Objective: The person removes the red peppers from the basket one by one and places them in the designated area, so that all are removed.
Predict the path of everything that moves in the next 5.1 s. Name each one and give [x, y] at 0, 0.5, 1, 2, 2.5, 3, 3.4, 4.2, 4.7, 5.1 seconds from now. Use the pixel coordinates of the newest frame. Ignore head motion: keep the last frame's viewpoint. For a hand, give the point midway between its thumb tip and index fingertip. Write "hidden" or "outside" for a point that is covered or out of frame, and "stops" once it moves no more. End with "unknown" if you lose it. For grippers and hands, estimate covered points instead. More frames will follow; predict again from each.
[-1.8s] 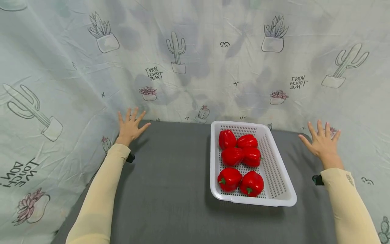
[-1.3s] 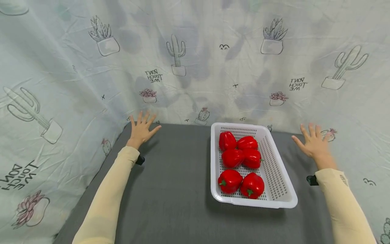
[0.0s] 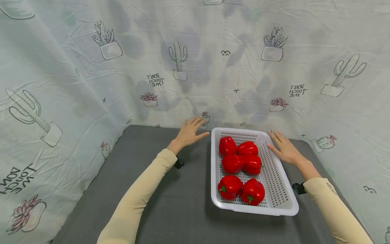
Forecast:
red bell pepper: [227, 146] [227, 146] [227, 146] [229, 146] [229, 144] [229, 143] [227, 141] [212, 134] [199, 135] [189, 140]
left hand: [205, 127] [219, 131] [227, 138] [232, 145] [233, 143] [231, 141] [228, 138] [211, 132] [197, 134] [187, 137]
right hand: [268, 139] [260, 142] stops

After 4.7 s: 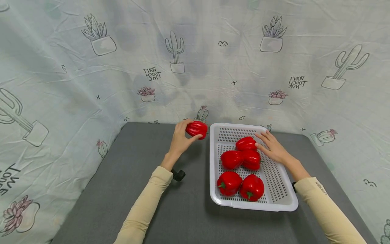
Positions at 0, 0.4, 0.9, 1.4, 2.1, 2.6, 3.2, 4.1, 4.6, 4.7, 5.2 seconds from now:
red bell pepper: [197, 129] [187, 134] [175, 139] [162, 142] [156, 144] [155, 144] stops
left hand: [195, 129] [185, 131] [173, 136] [159, 137] [150, 139] [148, 138] [146, 138] [159, 130] [176, 129] [179, 129] [199, 133]

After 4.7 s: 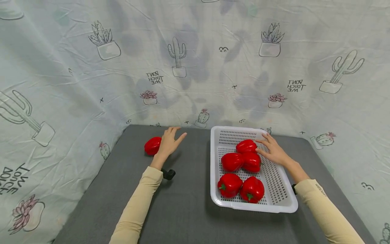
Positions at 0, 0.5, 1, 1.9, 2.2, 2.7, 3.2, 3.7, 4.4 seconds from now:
red bell pepper: [232, 162] [232, 162] [232, 162] [232, 162] [232, 162] [232, 161] [233, 160] [234, 158] [233, 148]
left hand: [181, 131] [200, 134] [216, 139] [234, 149] [237, 153] [236, 159] [234, 160] [235, 158] [233, 149]

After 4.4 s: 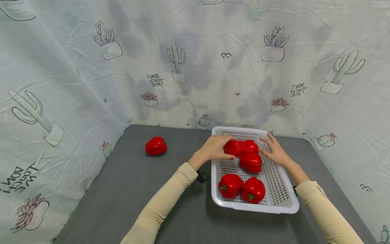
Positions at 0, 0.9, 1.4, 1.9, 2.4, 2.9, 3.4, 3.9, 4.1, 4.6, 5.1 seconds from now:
red bell pepper: [234, 148] [221, 138] [209, 137] [198, 141] [189, 145] [183, 148] stops
left hand: [235, 149] [220, 140] [208, 138] [197, 142] [188, 146] [182, 149] [182, 149] [182, 150] [181, 150] [183, 150] [189, 146]

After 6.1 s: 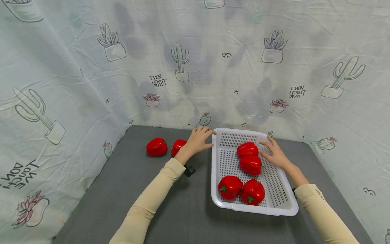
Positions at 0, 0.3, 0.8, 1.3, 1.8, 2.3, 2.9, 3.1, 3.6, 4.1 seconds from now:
left hand: [213, 140] [219, 138] [229, 138] [238, 141] [243, 145] [248, 146] [249, 150] stops

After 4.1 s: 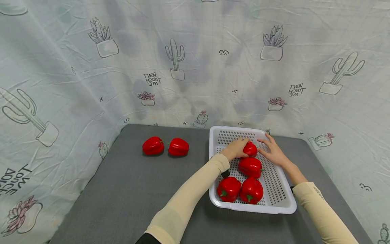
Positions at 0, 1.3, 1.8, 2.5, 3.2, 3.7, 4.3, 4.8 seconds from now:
red bell pepper: [248, 149] [246, 143] [241, 140] [234, 136] [222, 132] [211, 133] [201, 138] [199, 142]
left hand: [248, 149] [246, 141] [241, 139] [233, 135] [219, 132] [208, 133] [199, 137] [197, 141]

